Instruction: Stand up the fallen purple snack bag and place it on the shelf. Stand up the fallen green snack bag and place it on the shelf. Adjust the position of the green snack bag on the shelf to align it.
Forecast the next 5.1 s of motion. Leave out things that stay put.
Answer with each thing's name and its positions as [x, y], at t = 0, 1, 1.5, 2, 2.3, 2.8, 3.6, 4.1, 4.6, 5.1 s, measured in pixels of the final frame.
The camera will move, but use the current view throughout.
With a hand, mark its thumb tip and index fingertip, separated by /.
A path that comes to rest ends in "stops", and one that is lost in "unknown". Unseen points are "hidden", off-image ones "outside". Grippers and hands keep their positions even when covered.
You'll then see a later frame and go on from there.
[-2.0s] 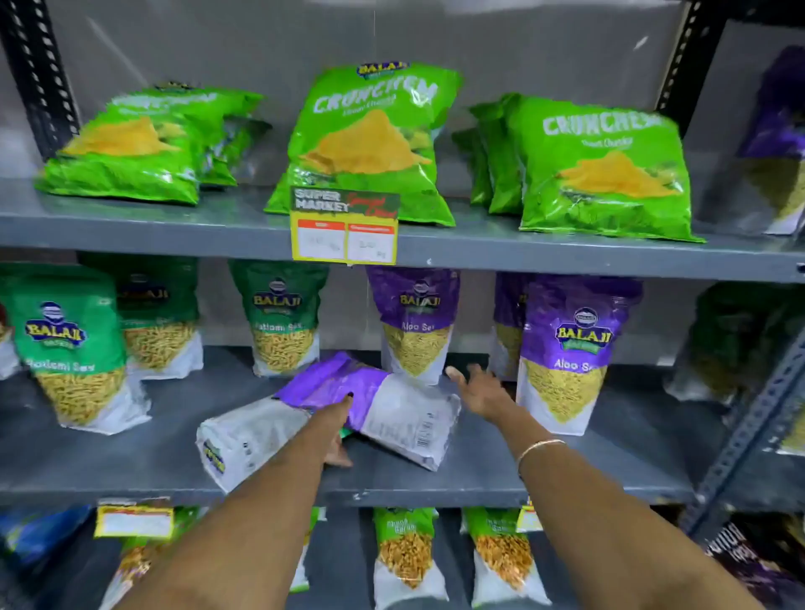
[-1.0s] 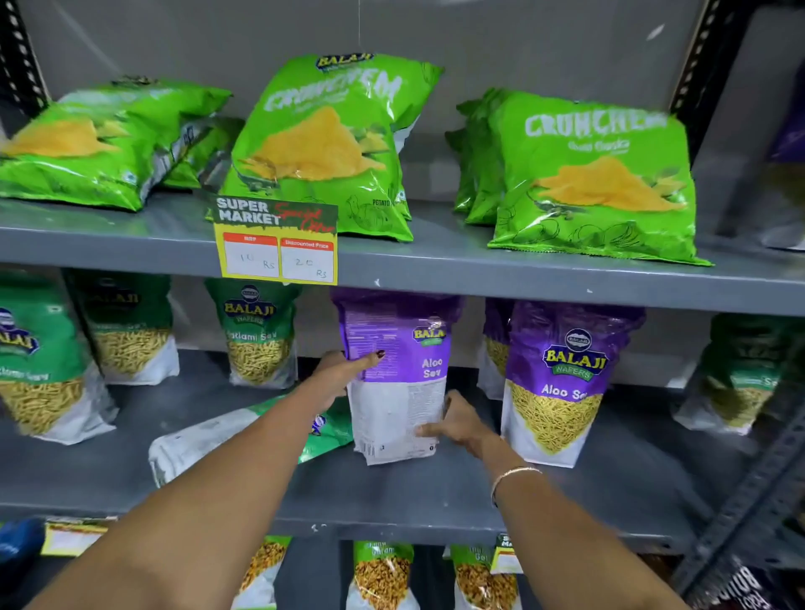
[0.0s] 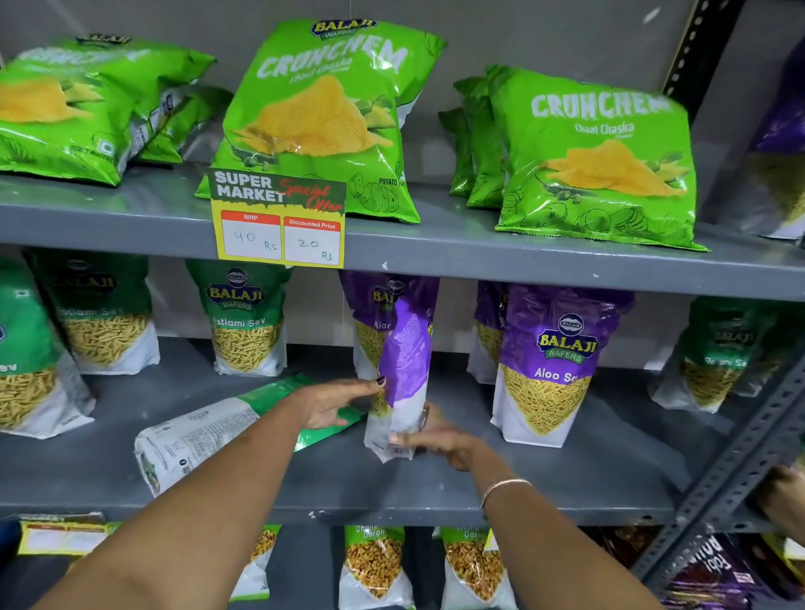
purple Aloo Sev snack bag: [402, 377] [415, 363] stops
green Ratlami Sev snack bag: [235, 430] [235, 430] [259, 436] [209, 439] [201, 394] [195, 349] [215, 363] [238, 356] [230, 353] [230, 353]
left hand: [388, 384]/[383, 384] [395, 398]/[376, 379] [295, 388]/[274, 378] [201, 422]/[188, 432] [174, 418]/[167, 407] [184, 414]/[175, 388] [192, 398]/[185, 377] [214, 396]/[211, 378] [162, 412]/[150, 403] outside
right hand: [378, 441]/[400, 414] [444, 422]/[439, 403] [418, 442]/[427, 446] [264, 414]/[254, 421] [242, 374]/[255, 374] [216, 384]/[261, 362] [175, 445]/[236, 411] [246, 431]/[269, 391] [256, 431]/[259, 435] [35, 408]/[90, 391]

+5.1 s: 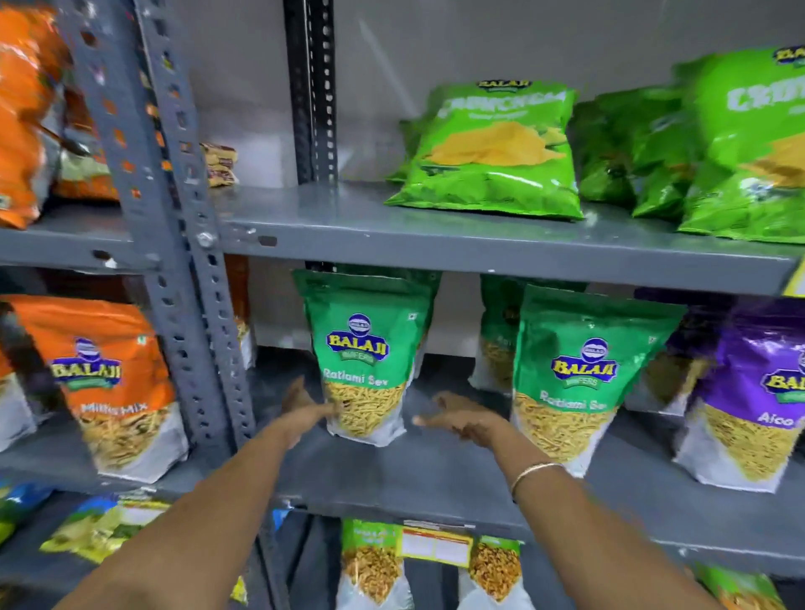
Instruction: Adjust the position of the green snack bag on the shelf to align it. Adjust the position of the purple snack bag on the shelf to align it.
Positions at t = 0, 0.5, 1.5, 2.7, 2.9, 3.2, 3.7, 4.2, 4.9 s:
purple Aloo Sev snack bag: [755, 402] [755, 402] [755, 402] [755, 402] [755, 402] [755, 402] [755, 402] [776, 399] outside
green Ratlami Sev snack bag: [581, 377] [581, 377] [581, 377] [574, 408] [577, 413] [573, 413] [547, 416] stops
green Ratlami Sev snack bag: [362, 356] [365, 374] [354, 403] stops
left hand: [344, 405]/[306, 379] [354, 430]/[333, 418] [332, 515]/[299, 517] [567, 474]/[524, 438] [564, 475]/[523, 444] [580, 484]/[519, 455] [710, 505]/[660, 509] [749, 461]/[723, 436] outside/[749, 479]
right hand: [412, 422]/[429, 407] [374, 439]/[402, 407] [408, 471]/[450, 440] [584, 490]/[586, 452] [588, 496]/[603, 464] [591, 496]/[593, 456] [737, 479]/[752, 463] [788, 471]/[782, 439] outside

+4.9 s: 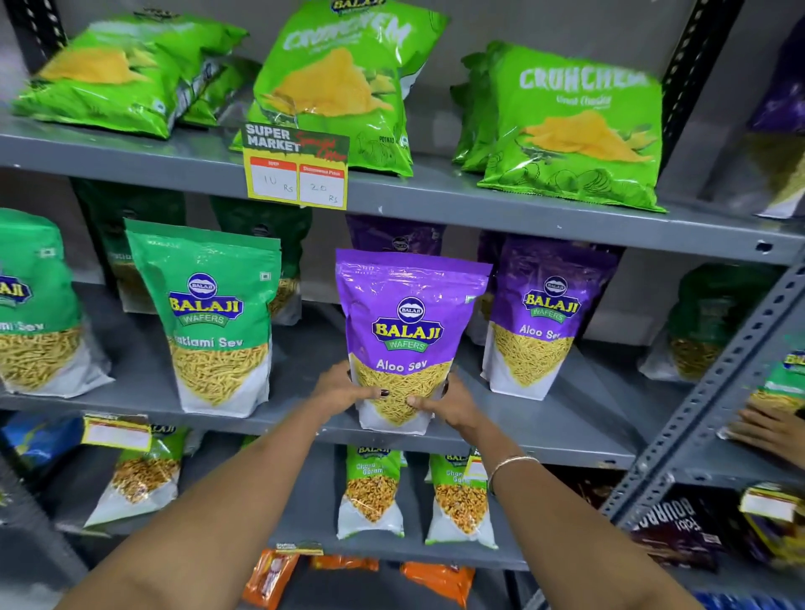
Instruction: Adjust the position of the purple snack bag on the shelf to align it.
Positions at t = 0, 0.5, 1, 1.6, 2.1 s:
purple Aloo Sev snack bag: [541, 319] [541, 319] [531, 326] [550, 348] [558, 360]
left hand: [386, 395]/[374, 374] [401, 423]/[369, 434] [514, 359]/[479, 333] [527, 391]/[511, 372] [537, 400]/[509, 378]
right hand: [409, 402]/[422, 372] [449, 393]/[483, 379] [538, 365]/[549, 356] [570, 402]/[575, 377] [579, 417]/[576, 383]

